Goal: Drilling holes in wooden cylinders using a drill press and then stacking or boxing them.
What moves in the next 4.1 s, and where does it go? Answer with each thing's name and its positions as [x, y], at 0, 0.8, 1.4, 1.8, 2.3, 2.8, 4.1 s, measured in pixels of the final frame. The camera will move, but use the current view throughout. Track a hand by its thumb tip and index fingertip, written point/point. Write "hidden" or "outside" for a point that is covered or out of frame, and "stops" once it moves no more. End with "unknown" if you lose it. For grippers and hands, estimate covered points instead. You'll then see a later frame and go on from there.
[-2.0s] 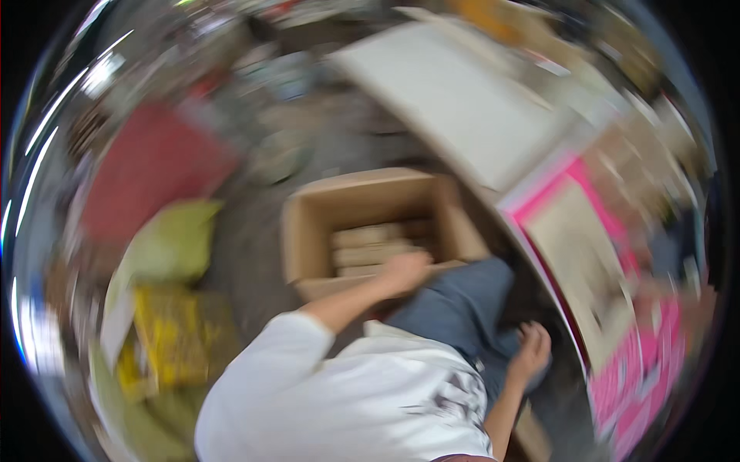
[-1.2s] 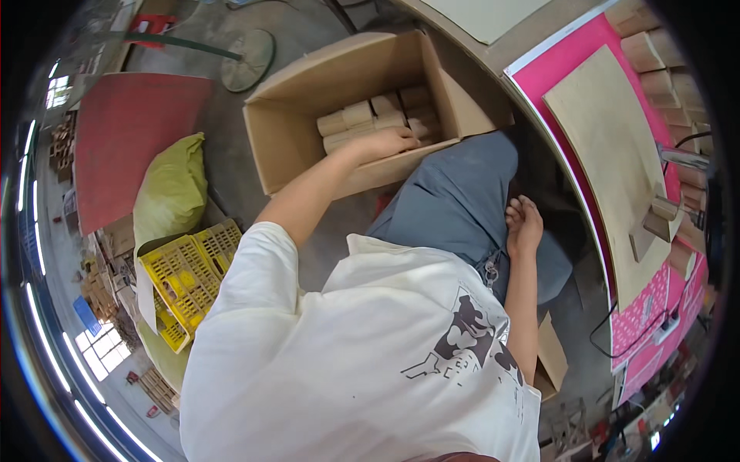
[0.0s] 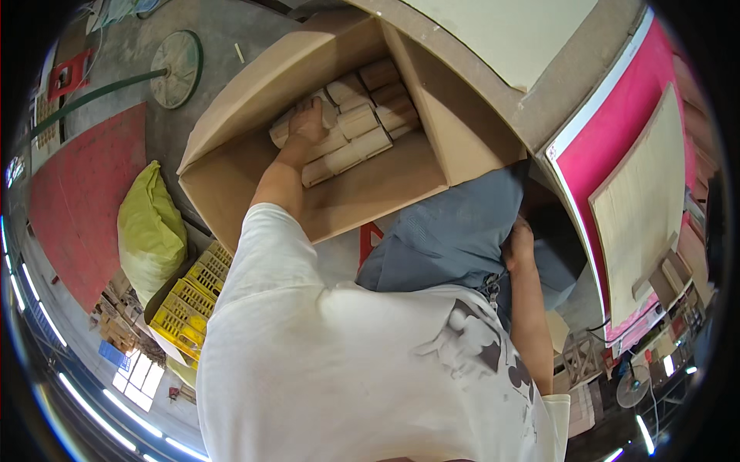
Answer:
grooved wooden cylinder: [291, 127] [325, 188] [279, 191] [208, 382] [316, 211] [296, 245] [374, 254]
left hand: [327, 131]/[318, 101] [308, 121]/[351, 118] [267, 131]/[306, 112] [266, 134]/[310, 109] [299, 152]/[336, 132] [284, 164]/[319, 117] [287, 211]/[345, 170]
right hand: [506, 212]/[494, 203] [347, 204]/[332, 160] [289, 201]/[279, 135] [283, 233]/[265, 177] [315, 215]/[329, 140] [294, 249]/[274, 189] [374, 200]/[382, 140]

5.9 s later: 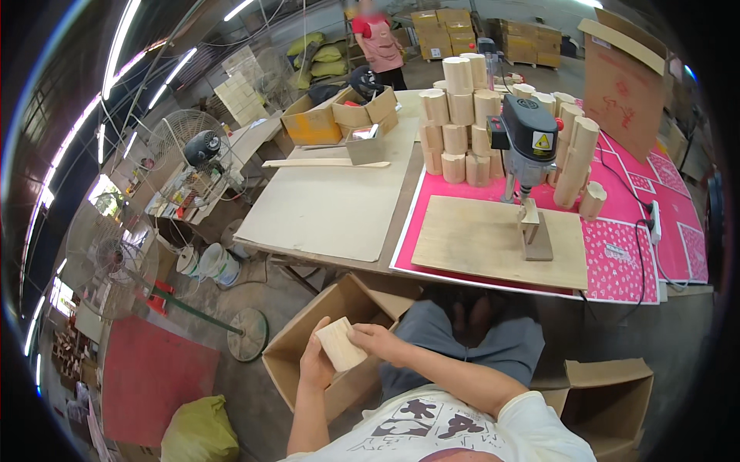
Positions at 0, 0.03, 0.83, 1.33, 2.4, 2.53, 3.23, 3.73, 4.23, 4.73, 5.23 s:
grooved wooden cylinder: [341, 344] [342, 344] [343, 344] [356, 343] [343, 341] [337, 343] [349, 334] [348, 335] [347, 279] [428, 226] [434, 232]
left hand: [314, 333]/[328, 317] [314, 334]/[328, 317] [318, 332]/[332, 324] [343, 345]/[349, 322] [332, 340]/[333, 320] [328, 340]/[323, 321] [348, 333]/[334, 315] [346, 339]/[341, 321] [348, 280]/[334, 259] [445, 241]/[420, 212] [429, 256]/[407, 230]
right hand: [346, 334]/[342, 338] [347, 333]/[342, 338] [351, 329]/[349, 342] [365, 321]/[358, 331] [365, 326]/[357, 335] [352, 337]/[351, 336] [354, 345]/[361, 328] [351, 345]/[357, 328] [385, 327]/[393, 327] [426, 328]/[425, 331] [429, 316]/[424, 322]

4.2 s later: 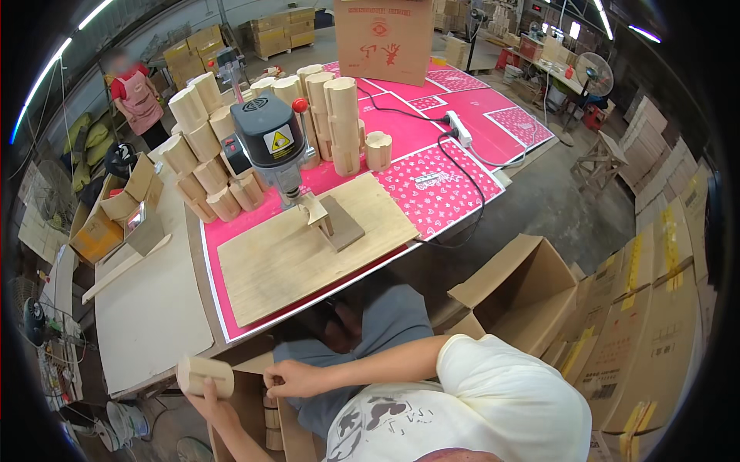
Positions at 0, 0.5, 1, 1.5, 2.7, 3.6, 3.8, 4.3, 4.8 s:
grooved wooden cylinder: [206, 378] [227, 281] [232, 285] stops
left hand: [207, 378]/[184, 366] [256, 283]/[218, 270] [251, 306]/[218, 296] [289, 354]/[278, 342] [273, 362]/[268, 365] [272, 367]/[269, 372] stops
right hand: [269, 395]/[275, 388] [300, 369]/[302, 371] [294, 357]/[296, 364] [289, 343]/[286, 355] [283, 358]/[273, 362] [281, 364]/[271, 368] stops

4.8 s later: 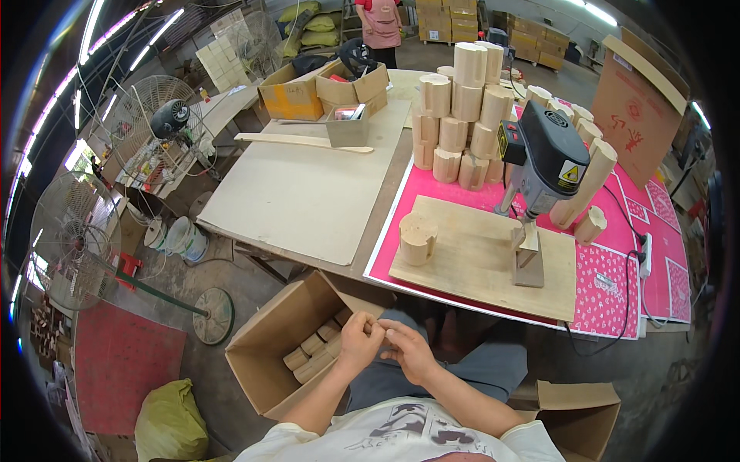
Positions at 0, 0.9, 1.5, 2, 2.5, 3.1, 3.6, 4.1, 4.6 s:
grooved wooden cylinder: [417, 239] [417, 239] [417, 239] [417, 239] [417, 239] [417, 239] [417, 239] [421, 237] [466, 250]
left hand: [377, 324]/[373, 326] [373, 327]/[366, 330] [377, 318]/[372, 328] [382, 322]/[382, 320] [377, 324]/[379, 325] [373, 323]/[372, 324] [381, 282]/[369, 275] [424, 257]/[396, 210] [457, 275]/[446, 223]
right hand: [388, 332]/[377, 324] [388, 333]/[376, 327] [391, 332]/[379, 326] [392, 331]/[381, 322] [387, 337]/[378, 325] [386, 343]/[376, 323] [452, 360]/[450, 382] [482, 358]/[476, 353] [538, 288]/[544, 275]

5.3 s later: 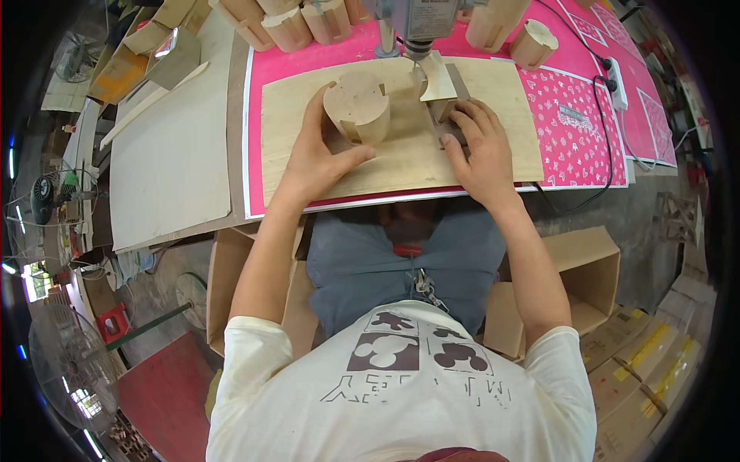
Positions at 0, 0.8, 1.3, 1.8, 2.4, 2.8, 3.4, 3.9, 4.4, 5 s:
grooved wooden cylinder: [357, 107] [386, 90] [385, 89] [388, 88] [388, 90] [390, 88] [395, 89] stops
left hand: [373, 147]/[336, 85] [397, 124]/[369, 67] [395, 124]/[373, 71] [397, 126]/[372, 71] [399, 125]/[372, 74] [405, 124]/[374, 75] [412, 124]/[380, 70] [415, 124]/[383, 70] stops
right hand: [449, 137]/[455, 111] [446, 139]/[458, 110] [467, 146]/[486, 116] [458, 147]/[472, 119] stops

